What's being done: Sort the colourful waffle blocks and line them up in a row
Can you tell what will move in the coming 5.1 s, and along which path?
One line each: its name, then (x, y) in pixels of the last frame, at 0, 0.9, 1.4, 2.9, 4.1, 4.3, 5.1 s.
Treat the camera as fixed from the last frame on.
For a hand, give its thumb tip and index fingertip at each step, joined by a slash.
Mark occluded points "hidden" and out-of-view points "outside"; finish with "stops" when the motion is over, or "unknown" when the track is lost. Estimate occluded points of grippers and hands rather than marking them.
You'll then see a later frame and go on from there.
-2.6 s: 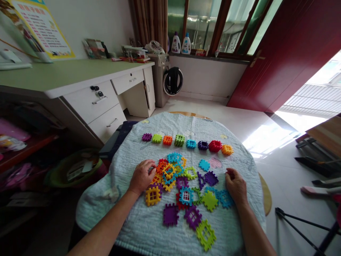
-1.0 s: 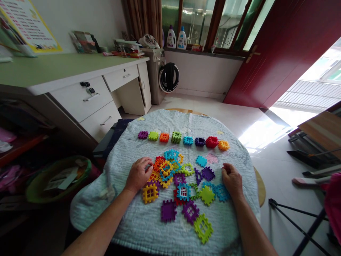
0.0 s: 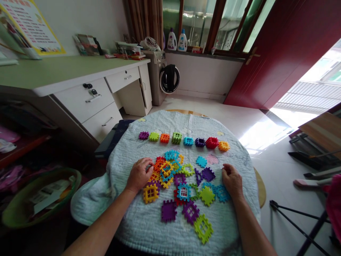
solid lime waffle block: (207, 196) (207, 196) (207, 196) (207, 196) (206, 193) (202, 185) (191, 164)
right hand: (223, 170)/(223, 166) (224, 170)/(223, 166) (224, 169)/(223, 166) (224, 170)/(223, 165) (206, 199)/(205, 185) (202, 191)/(200, 176) (192, 169)/(189, 160)

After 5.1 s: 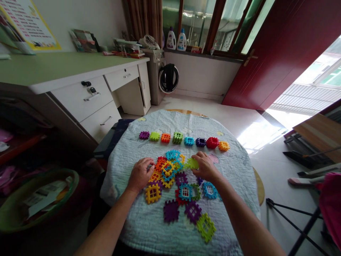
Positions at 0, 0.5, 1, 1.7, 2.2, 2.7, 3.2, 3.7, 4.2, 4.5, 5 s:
solid lime waffle block: (192, 164) (194, 162) (194, 161) (194, 154) (155, 133) stops
solid purple waffle block: (171, 211) (171, 211) (171, 211) (171, 211) (171, 211) (171, 211) (171, 211) (171, 211) (171, 211) (171, 210) (178, 190)
left hand: (153, 166)/(154, 166) (153, 166)/(154, 166) (153, 166)/(154, 166) (152, 166)/(154, 166) (150, 167)/(154, 166) (151, 167)/(154, 166) (151, 167)/(154, 166) (152, 166)/(154, 166) (162, 171)/(161, 162) (165, 218)/(172, 175) (169, 189)/(174, 169)
right hand: (193, 169)/(190, 160) (191, 167)/(193, 156) (191, 166)/(193, 158) (191, 158)/(193, 153) (153, 138)/(156, 132) (154, 140)/(156, 135) (176, 144)/(177, 134) (215, 167)/(216, 163) (216, 167)/(215, 163) (209, 180)/(213, 164) (209, 171)/(212, 162)

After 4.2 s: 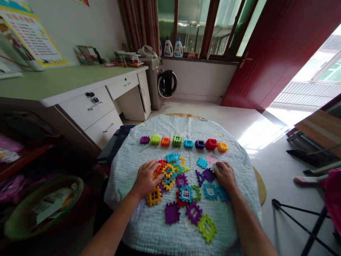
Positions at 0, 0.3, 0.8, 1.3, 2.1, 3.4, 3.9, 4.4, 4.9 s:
solid purple waffle block: (172, 213) (172, 212) (178, 192) (176, 192) (176, 192) (174, 177) (167, 181) stops
purple window waffle block: (194, 213) (194, 213) (194, 213) (194, 213) (194, 213) (194, 213) (194, 213) (175, 172) (182, 171)
blue block with white window: (185, 193) (185, 193) (185, 193) (185, 193) (184, 179) (179, 164) (179, 159) stops
left hand: (162, 174)/(161, 166) (167, 220)/(172, 177) (169, 192)/(174, 171) outside/(221, 236) (203, 209)/(206, 199) (174, 184)/(178, 165) (169, 195)/(167, 162) (182, 220)/(184, 180) (175, 164)/(171, 154)
right hand: (215, 168)/(215, 164) (209, 181)/(213, 165) (208, 172)/(212, 164) stops

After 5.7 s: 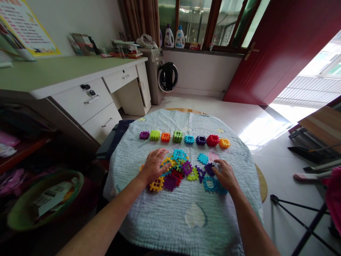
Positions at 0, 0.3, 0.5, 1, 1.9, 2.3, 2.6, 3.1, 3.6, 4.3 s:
solid light blue waffle block: (203, 159) (203, 159) (203, 159) (203, 159) hidden hidden hidden (202, 159) (190, 137) (188, 139)
light blue window waffle block: (180, 155) (180, 155) (180, 155) (177, 155) (185, 154) (190, 151) (203, 156) (202, 157) (191, 136) (188, 137)
left hand: (170, 164)/(169, 153) (157, 154)/(156, 151) (157, 153)/(156, 152) (159, 158)/(158, 153) stops
right hand: (213, 167)/(212, 162) (191, 160)/(190, 156) (184, 153)/(182, 151) (181, 160)/(177, 152) (190, 156)/(191, 149) (189, 153)/(191, 144) (205, 158)/(203, 149) (202, 162)/(201, 153) (192, 142)/(190, 131) (190, 142)/(186, 132)

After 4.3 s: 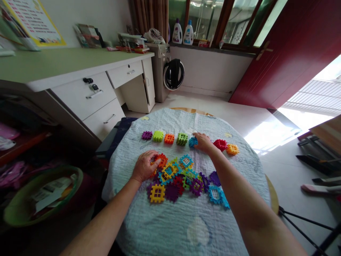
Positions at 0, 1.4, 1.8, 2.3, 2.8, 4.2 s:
purple window waffle block: (196, 186) (202, 183) (202, 186) (204, 187) (190, 194) (190, 196)
right hand: (195, 146)/(192, 135) (205, 176)/(207, 168) (206, 177)/(206, 170) (203, 191)/(202, 178) (191, 199)/(192, 184) (207, 181)/(205, 180)

